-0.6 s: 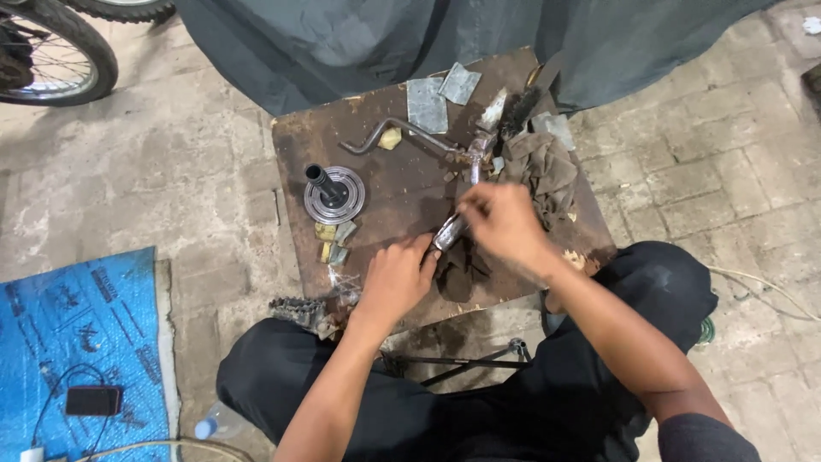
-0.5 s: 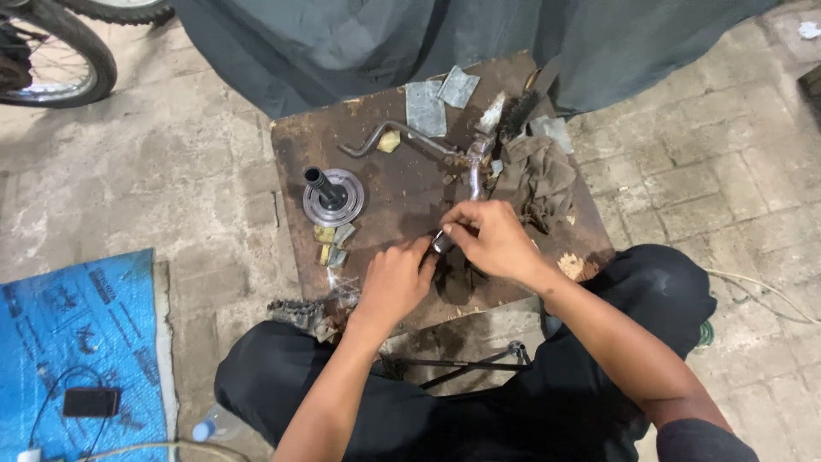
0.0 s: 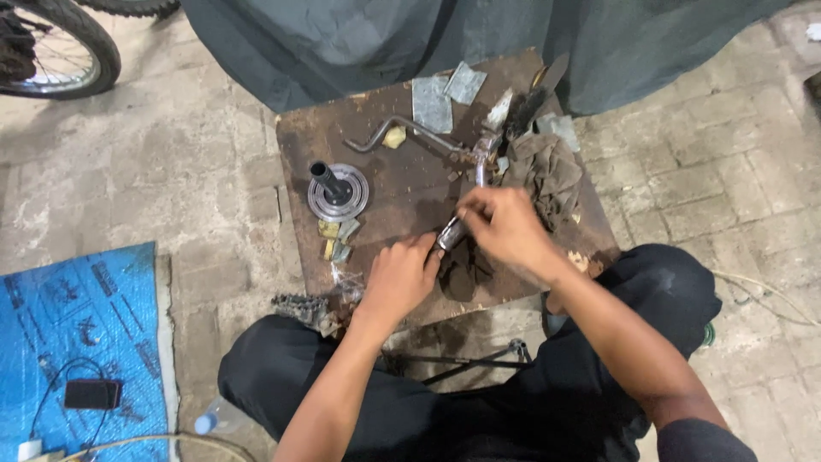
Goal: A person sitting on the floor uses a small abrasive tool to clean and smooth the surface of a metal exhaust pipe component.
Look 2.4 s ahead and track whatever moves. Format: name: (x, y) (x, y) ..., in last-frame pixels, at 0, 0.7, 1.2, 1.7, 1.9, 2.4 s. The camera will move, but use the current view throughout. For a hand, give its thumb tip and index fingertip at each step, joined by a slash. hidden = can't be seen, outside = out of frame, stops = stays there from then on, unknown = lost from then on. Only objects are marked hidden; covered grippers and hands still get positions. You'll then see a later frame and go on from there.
small abrasive piece: (460, 213) (502, 166) (495, 144) (487, 139) (486, 137) (492, 131)
right hand: (468, 211)/(463, 208) (508, 166)/(505, 160) (504, 151)/(500, 144) (497, 143)/(492, 138) (494, 143)/(490, 135) (495, 138)/(495, 131)

